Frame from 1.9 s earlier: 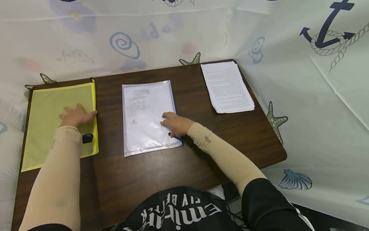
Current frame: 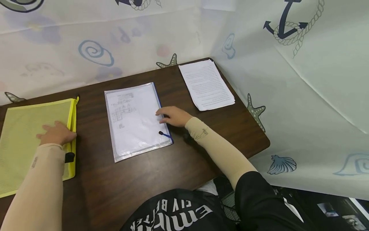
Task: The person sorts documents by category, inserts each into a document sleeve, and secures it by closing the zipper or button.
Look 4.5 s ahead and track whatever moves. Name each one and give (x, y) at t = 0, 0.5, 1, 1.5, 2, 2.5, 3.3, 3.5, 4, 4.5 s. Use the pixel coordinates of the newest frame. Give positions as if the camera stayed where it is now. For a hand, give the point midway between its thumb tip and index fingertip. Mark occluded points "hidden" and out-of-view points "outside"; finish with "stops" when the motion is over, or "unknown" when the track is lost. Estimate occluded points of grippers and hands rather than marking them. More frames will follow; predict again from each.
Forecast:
stack of printed white papers: (206, 85) (206, 85) (202, 85) (203, 84) (203, 85) (200, 86) (187, 92) (186, 93) (184, 93) (181, 95)
right hand: (156, 116) (220, 92) (217, 95) (216, 91) (214, 92) (211, 96) (201, 101) (199, 101) (197, 102) (195, 102)

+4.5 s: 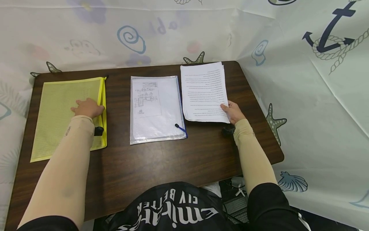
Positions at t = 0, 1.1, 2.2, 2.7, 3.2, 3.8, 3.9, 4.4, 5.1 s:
yellow mesh zipper sleeve: (72, 116) (75, 116) (81, 116) (82, 116) (84, 116) (85, 116) (85, 116) (87, 116) (90, 116)
stack of printed white papers: (204, 92) (201, 93) (194, 93) (194, 93) (193, 93) (187, 94) (186, 94) (187, 94) (179, 95)
left hand: (89, 103) (94, 103) (99, 104) stops
right hand: (215, 102) (212, 103) (206, 102) (206, 102) (205, 103) (200, 103) (199, 103) (199, 103) (192, 104)

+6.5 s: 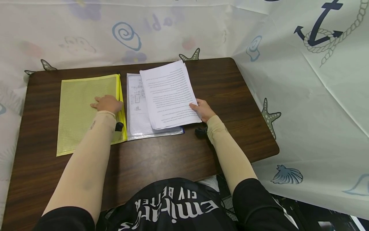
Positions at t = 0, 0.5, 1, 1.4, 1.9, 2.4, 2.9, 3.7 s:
stack of printed white papers: (169, 96) (159, 98) (153, 101) (151, 101) (147, 99) (144, 99) (143, 99) hidden
left hand: (109, 101) (110, 100) (108, 99) (109, 99) (110, 103) (110, 105) (111, 110) unknown
right hand: (184, 103) (176, 104) (170, 105) (166, 104) (162, 102) (160, 103) (157, 104) unknown

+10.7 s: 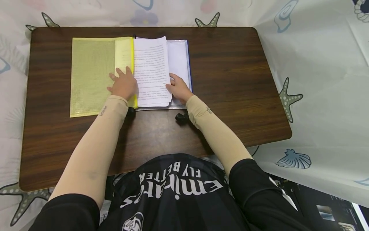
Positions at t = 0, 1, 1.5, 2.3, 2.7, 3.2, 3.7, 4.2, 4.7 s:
stack of printed white papers: (142, 72) (139, 72) (137, 73) (134, 72) (134, 73) (133, 74) (130, 74) (130, 74) (127, 75)
right hand: (162, 79) (162, 85) (159, 83) (156, 82) (157, 81) (156, 82) (154, 82) stops

